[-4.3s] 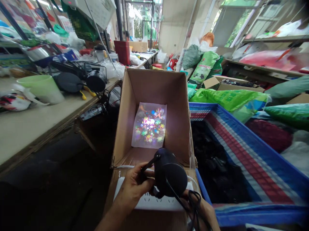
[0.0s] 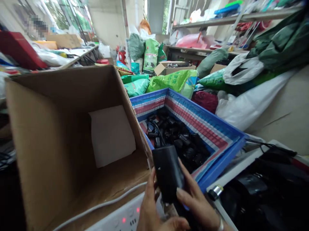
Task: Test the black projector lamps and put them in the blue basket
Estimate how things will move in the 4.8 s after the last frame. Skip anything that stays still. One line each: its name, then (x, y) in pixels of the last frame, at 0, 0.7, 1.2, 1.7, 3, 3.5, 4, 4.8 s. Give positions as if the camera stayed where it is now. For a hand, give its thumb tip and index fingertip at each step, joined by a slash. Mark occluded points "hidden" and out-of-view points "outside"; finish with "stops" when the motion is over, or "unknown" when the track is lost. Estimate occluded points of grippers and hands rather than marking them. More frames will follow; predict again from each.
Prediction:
black projector lamp: (168, 173) outside (150, 221) (142, 195) (106, 190) (120, 194) (116, 204) (120, 205)
left hand: (179, 213)/(150, 171) outside/(127, 221) outside outside/(116, 216) outside/(69, 224) outside/(74, 222) outside outside
right hand: (179, 186)/(176, 159) outside/(158, 184) outside/(160, 189) (183, 222)/(188, 213) (149, 218)/(144, 216) (154, 217)/(147, 215) (148, 223)/(146, 218) (146, 222)/(143, 220)

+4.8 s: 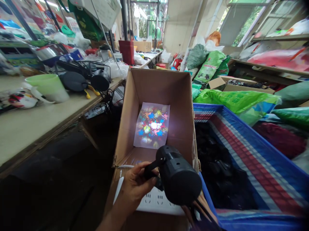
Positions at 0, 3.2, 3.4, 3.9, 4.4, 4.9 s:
black projector lamp: hidden (234, 181) (251, 193) (213, 214) (192, 190) (192, 196)
right hand: (185, 204)/(183, 201) (241, 163)/(237, 165) (280, 169)/(261, 166) (232, 227)/(241, 198) outside/(220, 212) (196, 189)/(196, 182)

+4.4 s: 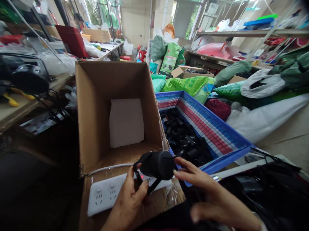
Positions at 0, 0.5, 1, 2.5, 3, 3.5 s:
black projector lamp: (157, 165) (161, 170) (141, 153) (144, 158) (146, 158) (150, 161)
left hand: (149, 176)/(143, 165) (145, 180)/(141, 163) (117, 176)/(116, 157) (122, 175)/(120, 165) (122, 174)/(122, 165) (139, 185)/(144, 174)
right hand: (184, 209)/(176, 172) (165, 163)/(165, 158) (164, 181)/(165, 182) (158, 183)/(156, 172) (157, 179)/(157, 175) (165, 176)/(165, 155)

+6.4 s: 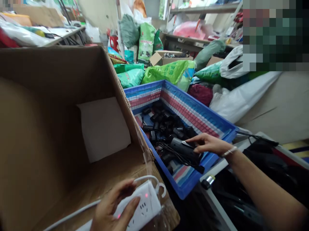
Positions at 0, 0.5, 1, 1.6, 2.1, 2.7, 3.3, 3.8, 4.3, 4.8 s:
black projector lamp: (185, 151) (167, 218) (153, 211) (134, 218) (120, 230) (119, 196) (88, 214) (97, 206) (105, 202) (112, 199)
left hand: (136, 196)/(133, 182) outside/(141, 179) outside/(129, 214) outside outside/(95, 228) outside/(68, 224) outside outside outside outside
right hand: (193, 151)/(184, 143) (189, 207)/(181, 183) outside/(152, 187) (148, 219)/(149, 175) outside/(166, 177) (180, 197)/(179, 199) (148, 211)/(139, 222) (146, 221)/(137, 226) (144, 216)/(140, 216) (144, 213)/(141, 213)

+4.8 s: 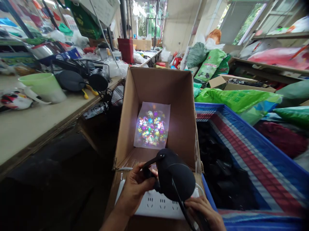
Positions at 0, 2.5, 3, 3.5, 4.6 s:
black projector lamp: hidden hidden (193, 178) (236, 175) (193, 184)
right hand: (189, 208)/(184, 207) (197, 177)/(197, 174) (193, 178)/(193, 175) (240, 188)/(228, 164) (215, 207)/(217, 178)

